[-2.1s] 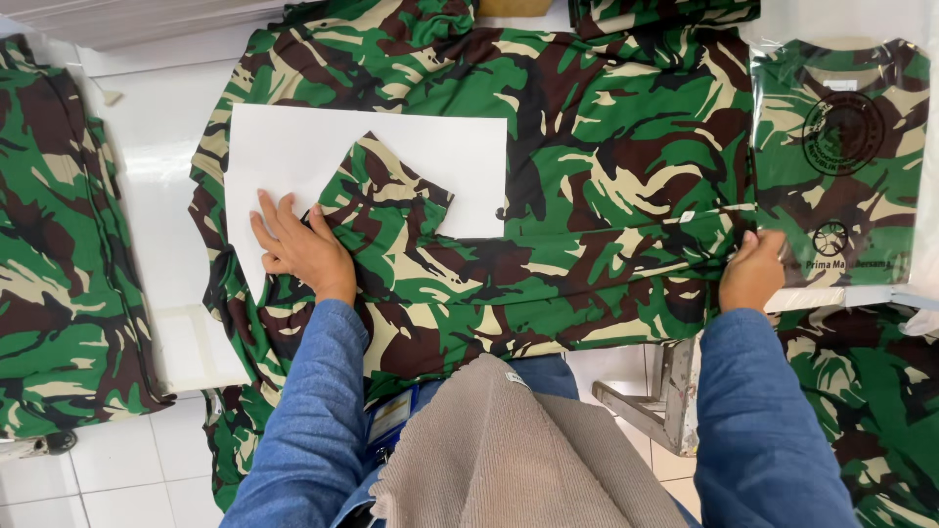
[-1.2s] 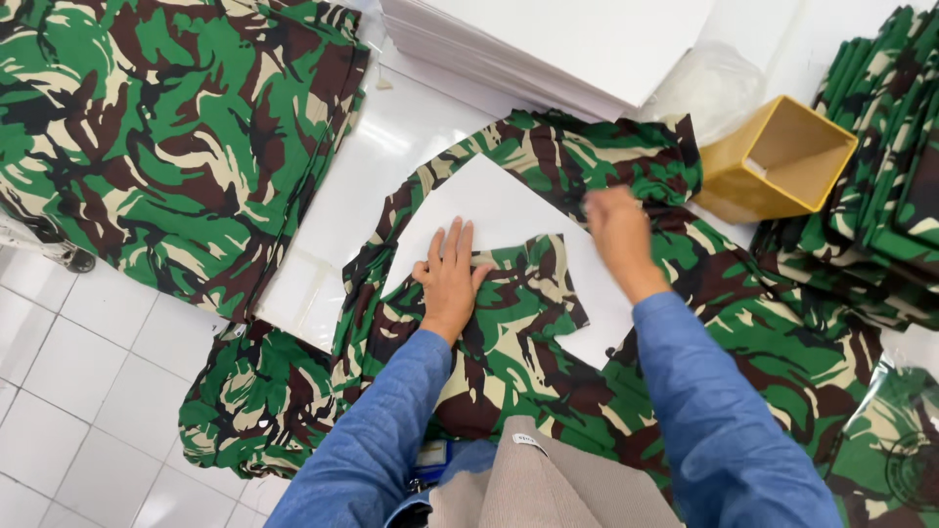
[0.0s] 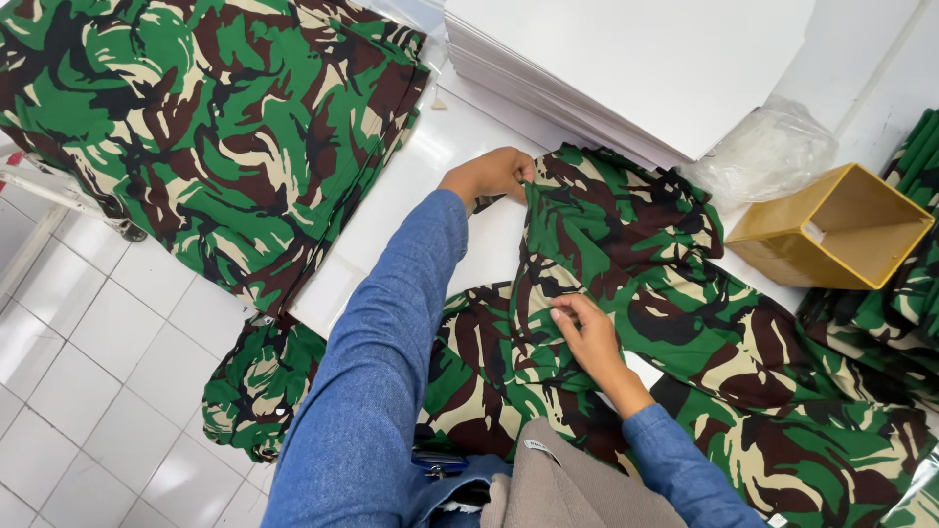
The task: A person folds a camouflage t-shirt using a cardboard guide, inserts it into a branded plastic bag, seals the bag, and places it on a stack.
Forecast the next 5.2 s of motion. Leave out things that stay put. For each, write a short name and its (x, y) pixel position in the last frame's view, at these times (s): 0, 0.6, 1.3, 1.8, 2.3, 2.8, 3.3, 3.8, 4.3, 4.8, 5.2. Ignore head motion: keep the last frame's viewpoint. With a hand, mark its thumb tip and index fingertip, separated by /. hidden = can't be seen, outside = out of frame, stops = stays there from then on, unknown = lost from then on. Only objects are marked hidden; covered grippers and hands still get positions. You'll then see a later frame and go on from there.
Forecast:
camouflage t-shirt: (646, 345) (639, 343) (635, 324) (664, 349) (632, 340) (639, 346) (623, 353) (637, 357) (659, 390) (670, 382) (667, 397)
left hand: (537, 214)/(536, 198) (503, 294)/(499, 279) (498, 282)/(496, 277) (509, 283)/(498, 271) (503, 284)/(490, 268) (507, 289)/(497, 272) (498, 284)/(485, 266) (504, 283)/(487, 263) (508, 281)/(492, 259) (624, 358)/(641, 339) (635, 353)/(647, 362)
right hand: (554, 320)/(552, 312) (519, 293)/(524, 290) (521, 287)/(517, 278) (538, 315)/(524, 302) unknown

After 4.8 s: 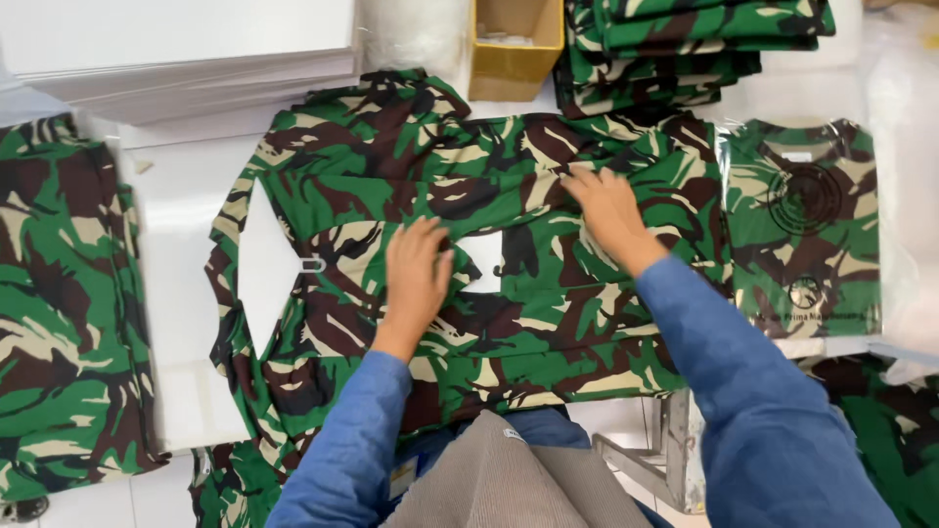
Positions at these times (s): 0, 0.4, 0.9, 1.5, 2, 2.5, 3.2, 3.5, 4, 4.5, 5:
camouflage t-shirt: (491, 249) (500, 262) (502, 266) (386, 303) (361, 296) (482, 314) (466, 312) (463, 313) (470, 310) (474, 305) (465, 293)
white cardboard sheet: (267, 267) (267, 267) (267, 267) (267, 267) (255, 266) (410, 215) stops
left hand: (438, 262)/(434, 237) (450, 250)/(461, 249) (508, 322)/(500, 253) (433, 347)/(407, 306) (372, 346)/(359, 340) (411, 311)/(396, 298) (360, 284)/(347, 278) (454, 352)/(420, 309) (498, 223)/(480, 208) (489, 208)/(475, 195) (488, 202)/(484, 202)
right hand: (572, 205)/(557, 200) (724, 236)/(727, 239) (704, 225)/(722, 209) (437, 293)/(431, 283) (394, 225)/(402, 195) (558, 291)/(556, 277) (490, 182)/(503, 177) (498, 202)/(493, 186) (501, 206)/(499, 197) (485, 189)/(498, 184) (418, 26)/(400, 18)

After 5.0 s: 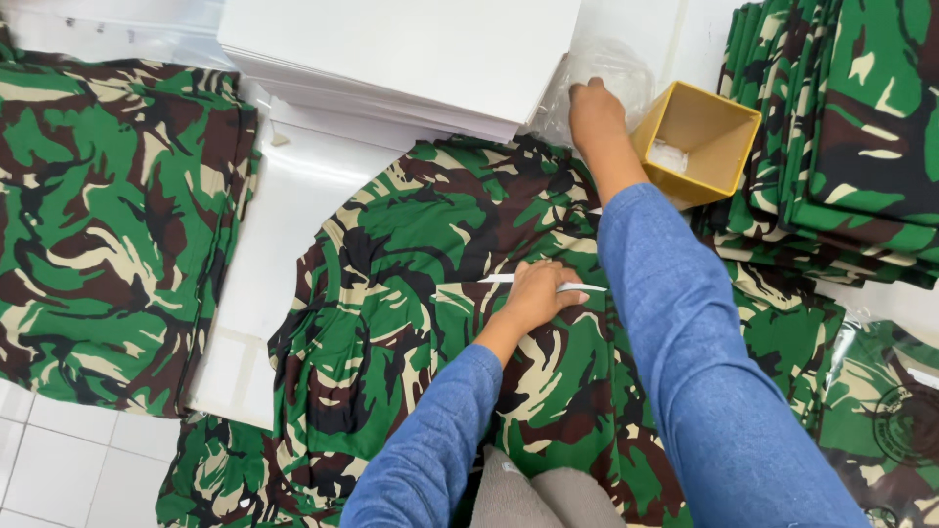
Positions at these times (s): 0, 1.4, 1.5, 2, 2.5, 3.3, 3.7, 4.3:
camouflage t-shirt: (528, 381) (525, 398) (523, 395) (524, 393) (497, 410) (493, 403) (492, 399) (490, 414)
white cardboard sheet: (506, 279) (501, 289) (499, 285) (494, 286) (495, 296) (495, 296) (490, 295) (455, 301)
left hand: (588, 304)/(582, 300) (588, 308)/(584, 301) (588, 308)/(583, 301) (589, 308)/(584, 300) (461, 330)/(450, 303) (442, 304)/(427, 315) (443, 304)/(442, 303) (442, 308)/(446, 297)
right hand: (593, 116)/(578, 100) (588, 285)/(583, 284) (590, 289)/(583, 288) (591, 297)/(594, 297) (529, 328)/(529, 300) (574, 131)/(562, 119) (583, 110)/(582, 101) (452, 289)/(456, 288)

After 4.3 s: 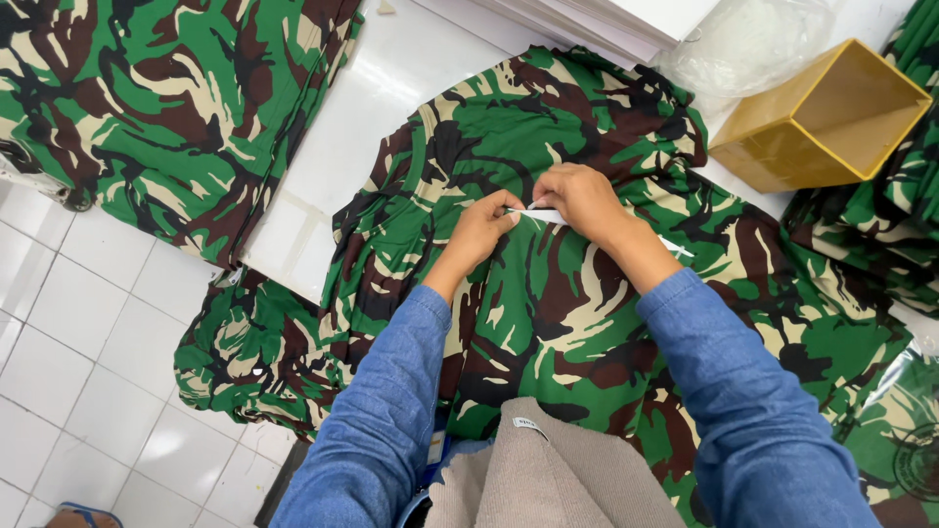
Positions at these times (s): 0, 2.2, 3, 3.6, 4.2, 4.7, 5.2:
camouflage t-shirt: (565, 330) outside outside stops
camouflage t-shirt: (558, 139) (558, 139) (558, 139) (558, 139) (558, 139) (558, 139) (592, 357)
white cardboard sheet: hidden outside outside outside (577, 19) (688, 334) (540, 219)
left hand: (518, 227)/(524, 217) (530, 320)/(538, 276) (513, 298)/(523, 277) (548, 257)/(554, 221) (539, 149)/(551, 113) (468, 291)/(486, 259) (348, 250)/(348, 248)
right hand: (538, 209)/(542, 208) (895, 480)/outside (635, 31)/outside (644, 17)/outside (558, 172)/(578, 177) (826, 336)/(812, 334) (614, 290)/(628, 278)

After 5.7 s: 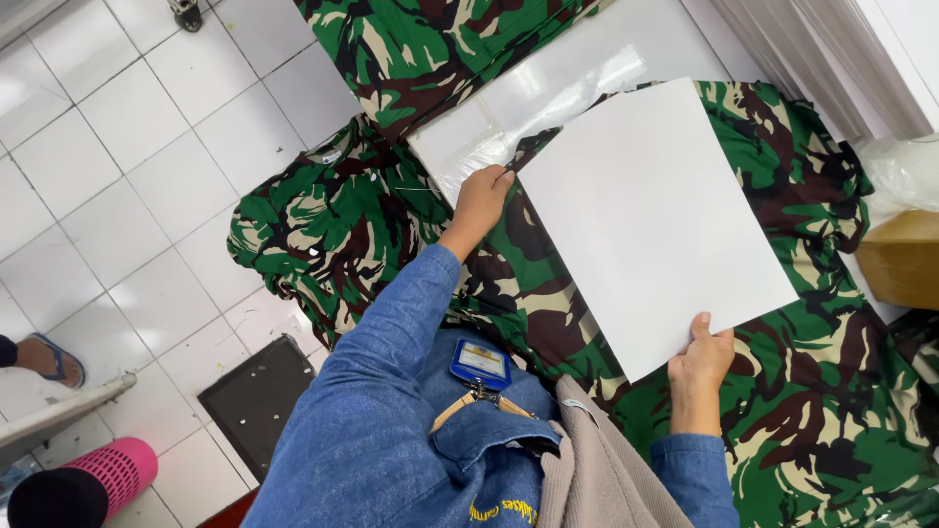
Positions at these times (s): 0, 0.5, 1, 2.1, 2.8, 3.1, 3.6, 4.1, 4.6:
camouflage t-shirt: (734, 345) (715, 346) (712, 345) (672, 355) (654, 346) (649, 346) (662, 354) (706, 326) (697, 334)
white cardboard sheet: (657, 223) (646, 232) (636, 227) (643, 195) stops
left hand: (512, 180)/(512, 182) (522, 185)/(517, 181) (515, 187)/(514, 191) (602, 249)/(626, 211) (631, 207)/(622, 187) (633, 189)/(617, 182) (643, 203)/(626, 177) (645, 222)/(658, 155) (640, 221)/(701, 136)
right hand: (709, 320)/(720, 318) (694, 324)/(705, 325) (676, 298)/(753, 302) (586, 279)/(651, 213) outside/(731, 523) outside (736, 341)/(746, 334) (707, 198)/(722, 196) (739, 101)/(744, 99)

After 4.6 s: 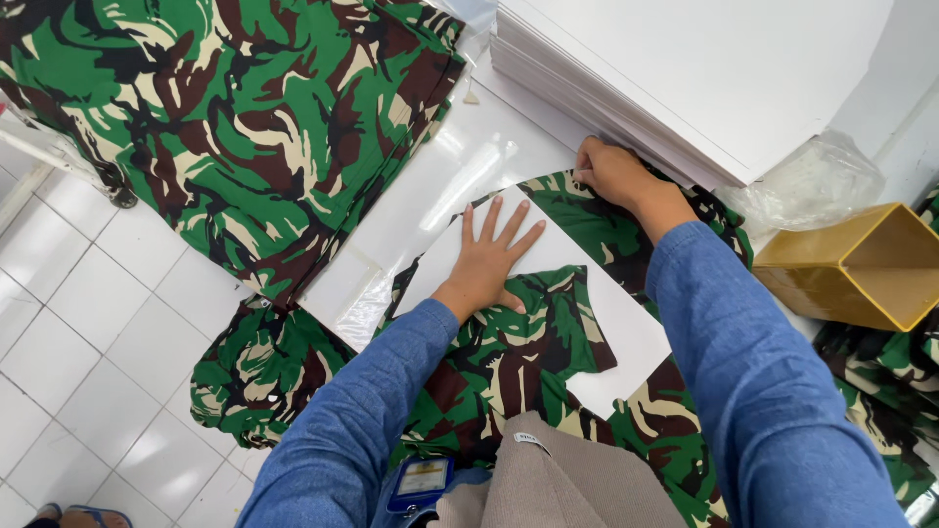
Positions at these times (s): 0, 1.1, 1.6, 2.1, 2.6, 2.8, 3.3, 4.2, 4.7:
camouflage t-shirt: (638, 389) (621, 364) (611, 366) (621, 365) (633, 356) (631, 355) (612, 357) (575, 352) (586, 364)
left hand: (524, 322)/(546, 234) (491, 305)/(483, 265) (476, 292)/(473, 294) (487, 292)/(470, 276) (478, 291)/(466, 281) (478, 290)/(462, 278) (482, 294)/(467, 281) (477, 293)/(462, 276) (479, 294)/(463, 272)
right hand: (578, 182)/(583, 178) (462, 403)/(447, 387) (494, 307)/(494, 303) (480, 318)/(475, 309) (860, 272)/(852, 271) (829, 243)/(884, 274) unknown

